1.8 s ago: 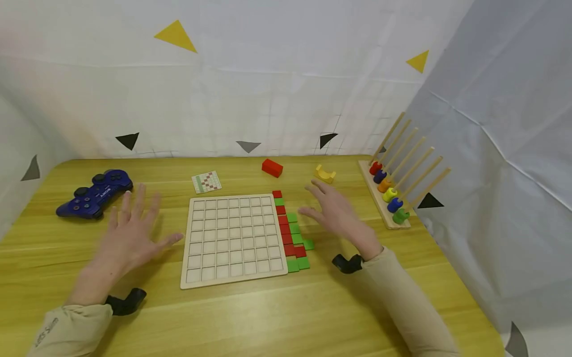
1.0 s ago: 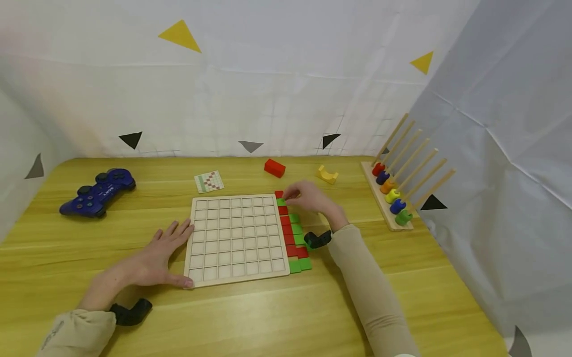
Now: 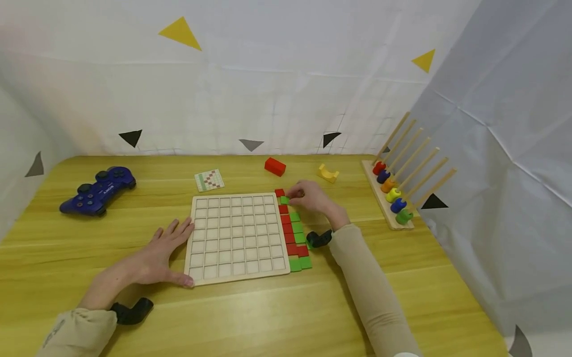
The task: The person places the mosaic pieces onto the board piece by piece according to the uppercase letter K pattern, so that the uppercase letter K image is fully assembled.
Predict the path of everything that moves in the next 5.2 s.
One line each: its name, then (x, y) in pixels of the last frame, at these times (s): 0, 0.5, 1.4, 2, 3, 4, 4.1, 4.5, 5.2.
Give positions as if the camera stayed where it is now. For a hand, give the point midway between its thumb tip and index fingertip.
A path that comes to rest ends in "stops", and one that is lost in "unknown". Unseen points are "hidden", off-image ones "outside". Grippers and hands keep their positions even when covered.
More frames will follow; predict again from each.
green square mosaic tile: (284, 200) (287, 201) (279, 189) (236, 194) (214, 200) stops
right hand: (293, 199) (294, 202) (288, 191) (246, 195) (224, 200) stops

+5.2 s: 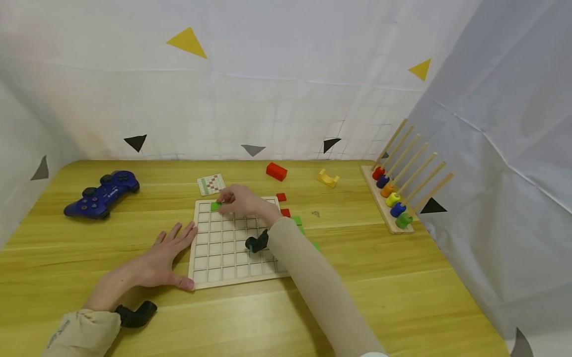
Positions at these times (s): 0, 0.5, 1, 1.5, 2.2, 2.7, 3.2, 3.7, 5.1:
green square mosaic tile: (297, 220) (297, 220) (297, 220) (297, 220) (297, 220) (296, 219) (297, 216) (296, 216) (267, 200)
right hand: (224, 207) (250, 197) (290, 206) (306, 212) (304, 220) (303, 219) (304, 218) (304, 218) (275, 203)

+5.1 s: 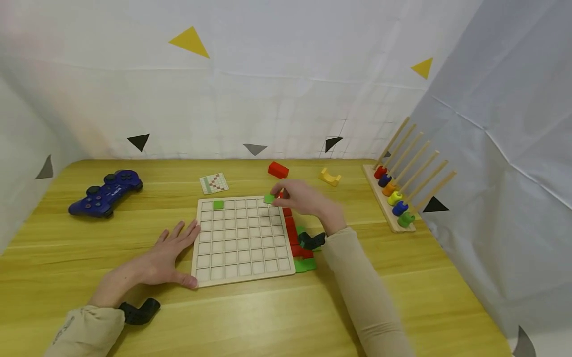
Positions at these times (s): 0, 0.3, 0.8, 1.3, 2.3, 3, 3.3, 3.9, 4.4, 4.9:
green square mosaic tile: (269, 199) (244, 196) (222, 199) (216, 213) stops
right hand: (277, 201) (254, 199) (231, 201) (225, 213) (226, 215) (226, 214) (225, 213) (243, 196) (285, 209) (308, 222)

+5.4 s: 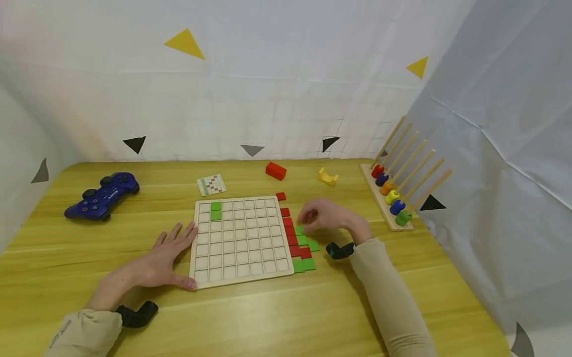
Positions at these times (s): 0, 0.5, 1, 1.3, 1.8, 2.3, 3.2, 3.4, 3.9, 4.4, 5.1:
green square mosaic tile: (299, 230) (300, 229) (299, 228) (299, 226) (302, 221) (302, 220) (260, 211) (238, 213) (222, 216) (216, 226) (216, 226)
right hand: (307, 228) (306, 230) (306, 228) (308, 226) (310, 222) (311, 221) (270, 213) (249, 215) (231, 219) (225, 228) (225, 227)

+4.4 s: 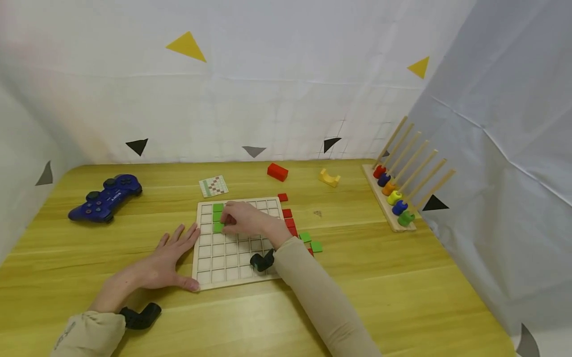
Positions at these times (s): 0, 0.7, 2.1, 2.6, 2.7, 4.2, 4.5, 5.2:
green square mosaic tile: (306, 237) (306, 237) (306, 237) (306, 237) (306, 237) (307, 228) stops
right hand: (227, 229) (227, 228) (282, 220) (316, 227) (316, 229) (312, 230) (316, 227) (317, 226)

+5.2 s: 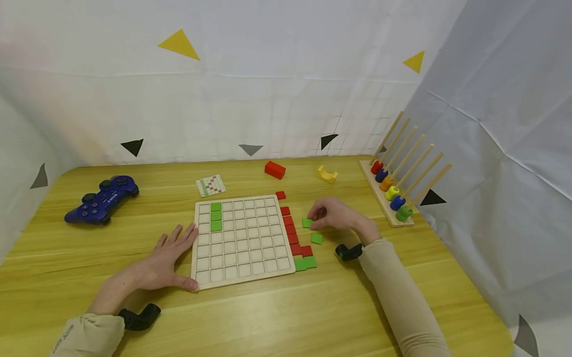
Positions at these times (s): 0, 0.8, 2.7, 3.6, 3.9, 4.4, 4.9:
green square mosaic tile: (307, 223) (301, 216) (217, 238) stops
right hand: (315, 224) (309, 218) (224, 239) (225, 239) (225, 239) (225, 239) (224, 234)

